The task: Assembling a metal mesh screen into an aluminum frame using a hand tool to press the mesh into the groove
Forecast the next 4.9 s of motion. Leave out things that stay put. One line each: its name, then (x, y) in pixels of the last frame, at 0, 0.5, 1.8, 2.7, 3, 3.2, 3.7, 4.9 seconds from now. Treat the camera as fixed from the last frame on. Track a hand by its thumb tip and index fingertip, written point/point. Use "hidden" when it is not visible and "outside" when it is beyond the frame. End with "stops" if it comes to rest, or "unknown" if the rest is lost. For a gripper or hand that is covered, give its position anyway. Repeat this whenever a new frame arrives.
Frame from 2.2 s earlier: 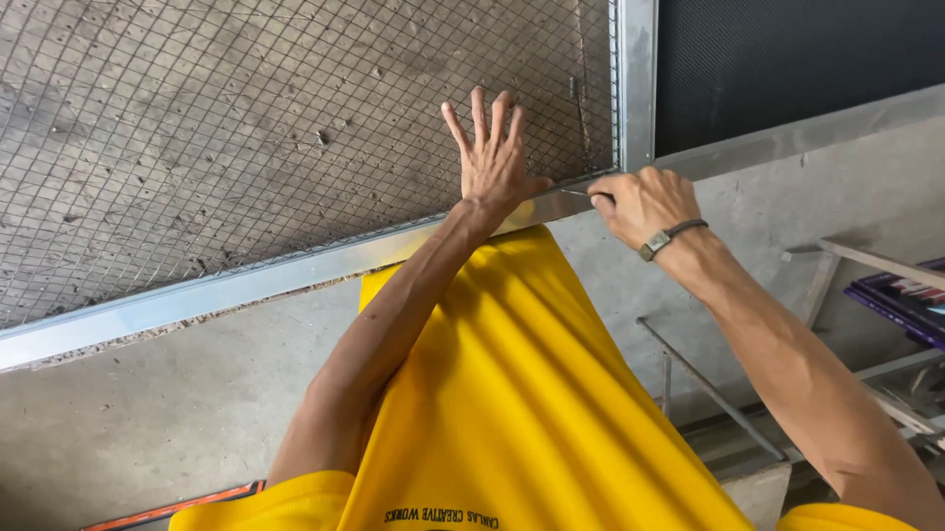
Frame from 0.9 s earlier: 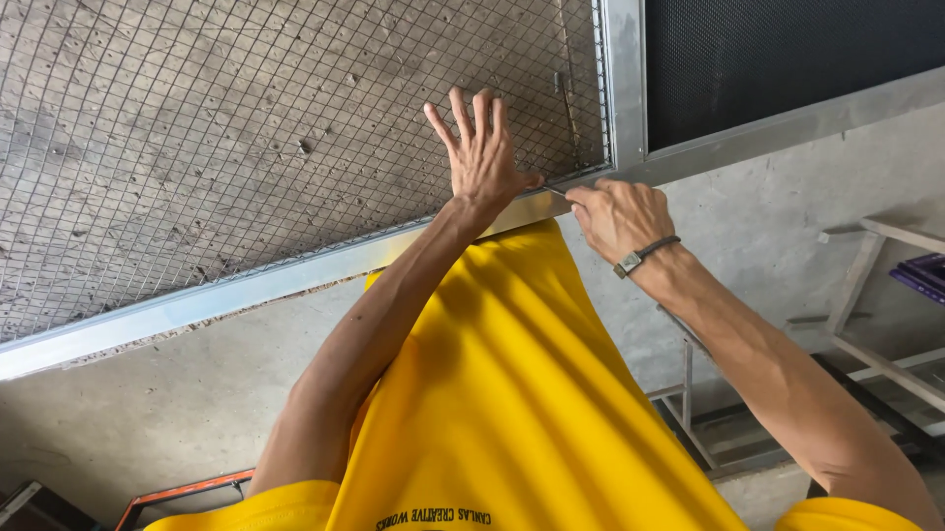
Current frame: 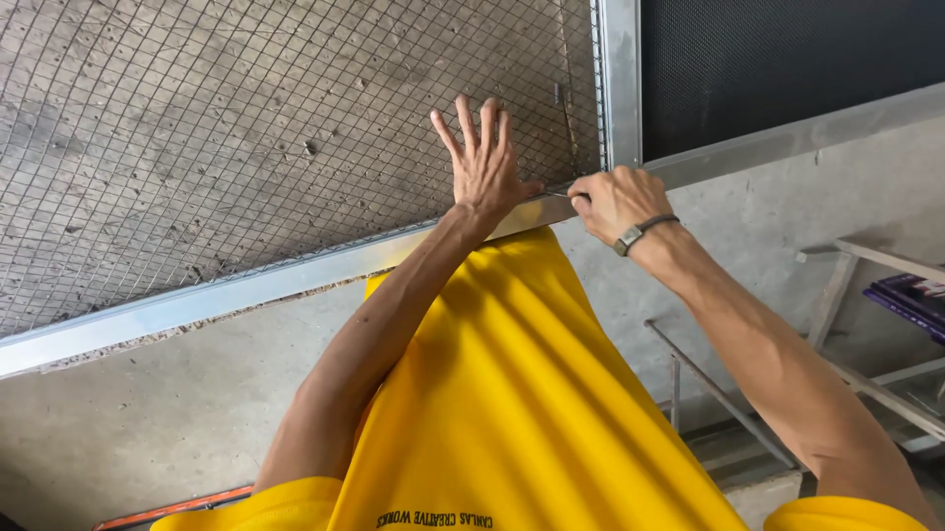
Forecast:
small black-handled screwdriver: (576, 195) (579, 185) (629, 179) (664, 154) (642, 181) (630, 183) (621, 182) (593, 152)
left hand: (541, 192)/(503, 106) (542, 189)/(504, 107) (585, 180)/(589, 88) (587, 173)/(595, 93) (598, 154)/(593, 93) (598, 150)/(590, 93) (593, 151)/(589, 95) (350, 145)/(281, 94)
right hand: (578, 196)/(574, 196) (575, 190)/(570, 190) (633, 180)/(624, 179) (669, 167)/(655, 140) (642, 188)/(628, 168) (631, 193)/(625, 171) (620, 192)/(616, 170) (593, 162)/(581, 128)

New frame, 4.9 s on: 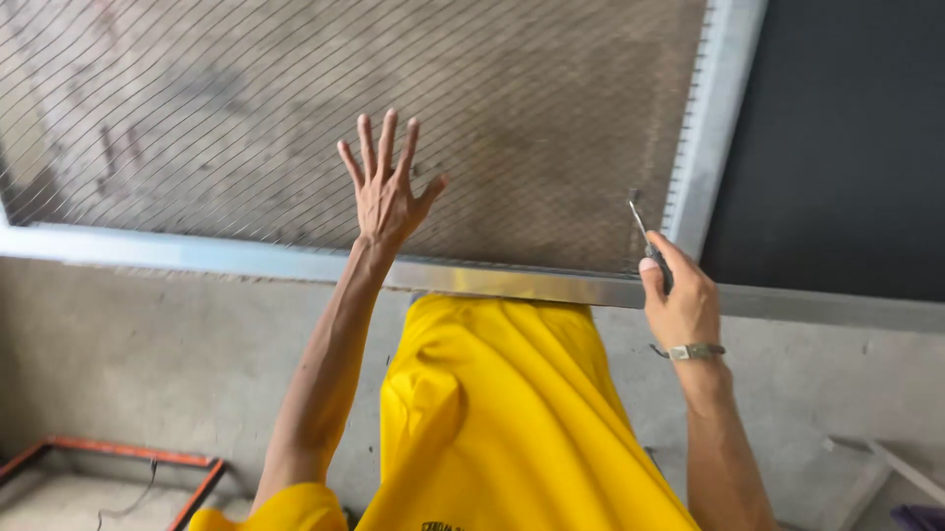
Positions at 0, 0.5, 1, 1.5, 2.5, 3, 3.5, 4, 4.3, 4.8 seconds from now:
small black-handled screwdriver: (653, 252) (427, 282) (405, 271) (399, 270) (415, 271) (391, 267) (367, 263) stops
left hand: (450, 177)/(415, 121) (380, 242)/(375, 162) (373, 242)/(367, 159) (383, 230)/(370, 155) (382, 255)/(368, 158) (383, 255)/(371, 158) (371, 254)/(372, 158) (369, 252)/(372, 158) stops
right hand: (649, 261)/(648, 229) (417, 288)/(421, 269) (398, 276)/(402, 262) (389, 276)/(403, 260) (413, 275)/(416, 259) (395, 278)/(397, 259) (372, 273)/(375, 252) (361, 269)/(372, 257) (365, 265)/(379, 265) (365, 273)/(370, 256)

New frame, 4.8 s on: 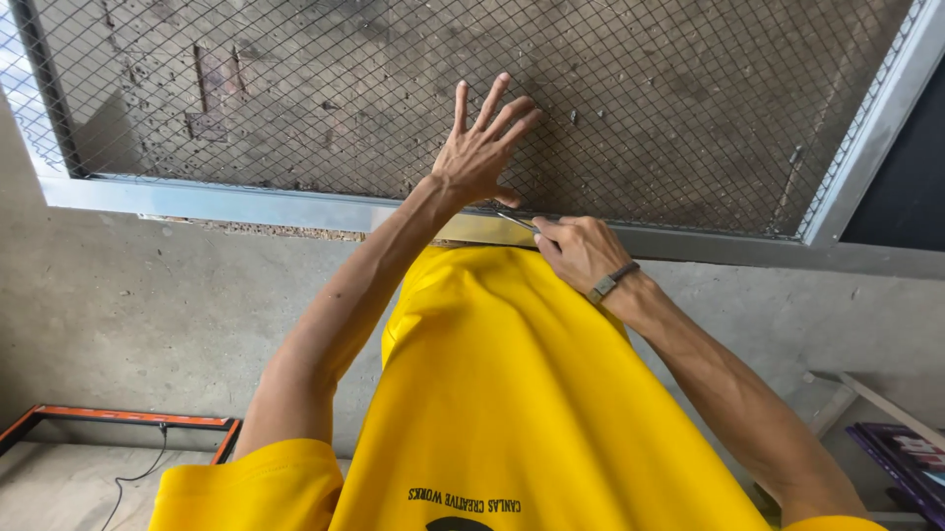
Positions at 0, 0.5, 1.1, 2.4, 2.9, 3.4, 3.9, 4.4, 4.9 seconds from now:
small black-handled screwdriver: (532, 229) (519, 226) (515, 221) (480, 220) (482, 219) (478, 214) (485, 219) (498, 222) (462, 211)
diamond-pattern metal mesh sheet: (480, 71) (480, 71) (480, 71) (480, 71) (480, 71) (480, 71) (480, 71) (451, 61) (442, 81)
left hand: (518, 210)/(538, 108) (522, 205)/(538, 138) (503, 207)/(531, 142) (474, 208)/(500, 135) (457, 209)/(497, 139) (459, 208)/(491, 135) (435, 206)/(461, 118) (274, 157)/(221, 128) (256, 158)/(200, 135)
right hand: (542, 236)/(536, 217) (530, 231)/(527, 220) (527, 232)/(532, 225) (490, 229)/(492, 223) (487, 225)/(488, 220) (488, 228)/(482, 221) (487, 223)/(483, 209) (487, 234)/(487, 210) (443, 217)/(454, 204)

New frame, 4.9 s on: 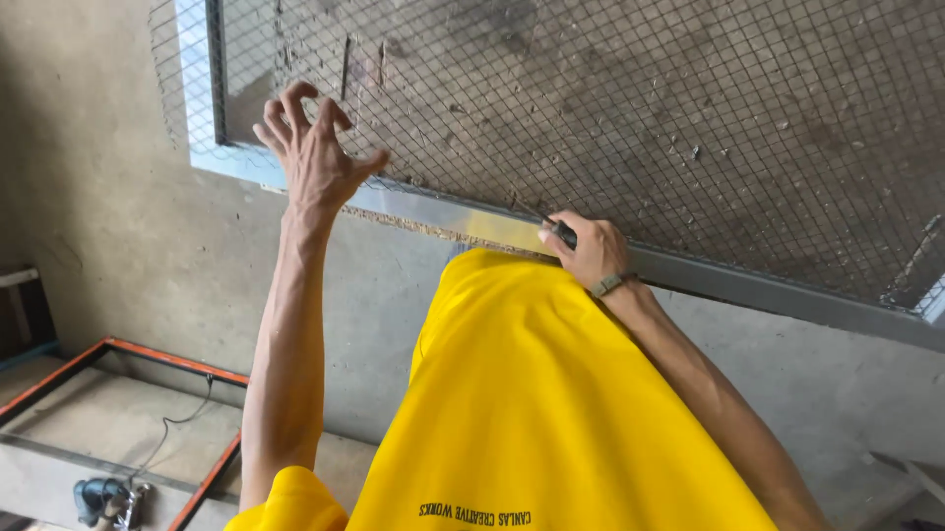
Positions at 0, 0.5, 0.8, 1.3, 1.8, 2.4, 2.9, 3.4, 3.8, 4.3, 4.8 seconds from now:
small black-handled screwdriver: (561, 230) (542, 250) (518, 236) (515, 219) (521, 209) (519, 198) (532, 214) (545, 226) (540, 219) (517, 218) (535, 198)
diamond-pattern metal mesh sheet: (561, 100) (533, 102) (542, 103) (531, 106) (533, 118) (549, 109) (538, 108) (533, 105) (538, 99) (530, 103) (524, 98)
left hand: (384, 154)/(342, 127) (373, 151)/(344, 129) (373, 149)/(348, 128) (429, 191)/(438, 174) (442, 232)/(441, 172) (435, 234)/(445, 176) stops
right hand: (543, 234)/(553, 222) (540, 257)/(537, 244) (503, 236)/(509, 220) (506, 226)/(504, 192) (505, 207)/(513, 188) (495, 203)/(517, 187) (542, 224)/(546, 238) (533, 218)/(543, 231) (536, 221)/(555, 222) (523, 223)/(534, 225) (527, 204)/(544, 207)

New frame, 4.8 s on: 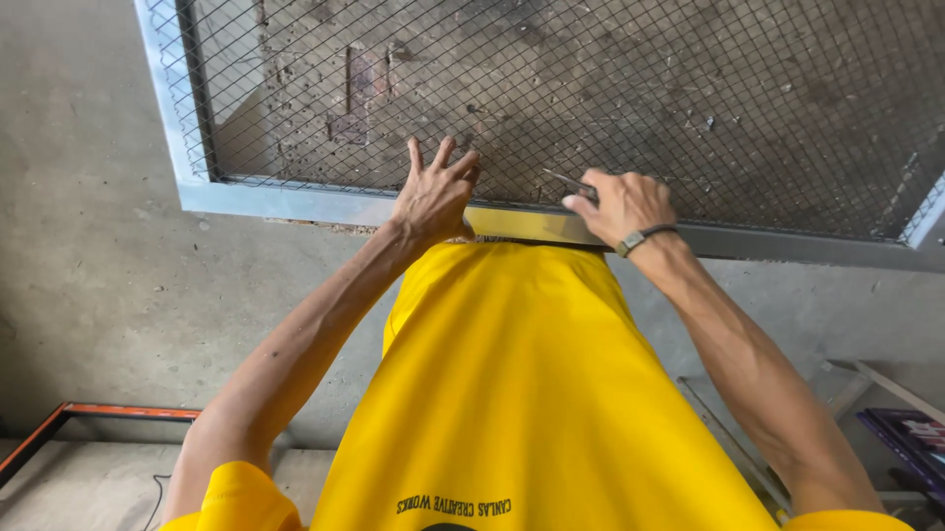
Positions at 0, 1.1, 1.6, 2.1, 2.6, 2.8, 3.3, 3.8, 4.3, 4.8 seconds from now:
small black-handled screwdriver: (580, 189) (563, 213) (567, 211) (564, 213) (562, 216) (565, 204) (570, 190) (572, 185) (575, 187) outside
diamond-pattern metal mesh sheet: (558, 89) (559, 80) (554, 87) (562, 86) (561, 84) (559, 84) (566, 80) (575, 78) (587, 39) outside
left hand: (469, 239)/(472, 178) (470, 233)/(476, 176) (468, 233)/(475, 175) (469, 231)/(477, 175) (469, 232)/(477, 175) (470, 233)/(476, 177) (470, 236)/(474, 179) (504, 201)/(473, 177) (532, 208)/(523, 118) (541, 213)/(523, 117)
right hand: (575, 197)/(589, 196) (573, 211)/(579, 222) (583, 217)/(589, 228) (575, 218)/(584, 230) (579, 229)/(586, 230) (576, 211)/(589, 215) (551, 201)/(569, 186) (548, 198)/(572, 183) (551, 202)/(573, 184) outside

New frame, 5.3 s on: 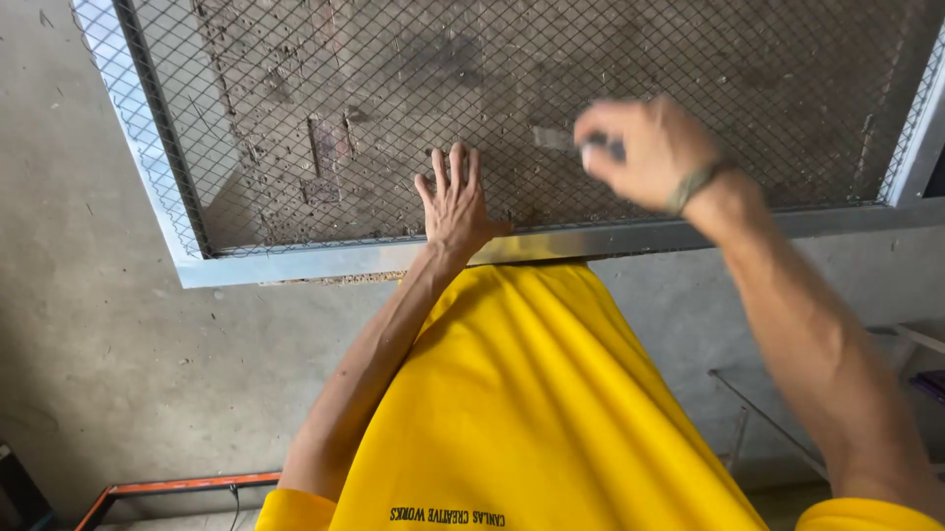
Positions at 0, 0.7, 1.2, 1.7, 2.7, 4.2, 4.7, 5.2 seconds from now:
small black-handled screwdriver: (594, 145) (557, 228) (540, 237) (519, 233) (516, 241) (470, 237) (464, 241) (452, 241)
left hand: (515, 234)/(474, 155) (510, 229)/(476, 152) (504, 231)/(476, 152) (490, 231)/(477, 155) (475, 227)/(474, 160) (458, 236)/(455, 156) (442, 236)/(448, 168) (439, 237)/(445, 170)
right hand: (584, 152)/(580, 145) (552, 231)/(542, 223) (543, 242)/(538, 235) (522, 232)/(512, 227) (524, 250)/(516, 239) (484, 251)/(482, 247) (463, 252)/(460, 246) (460, 249)/(457, 238)

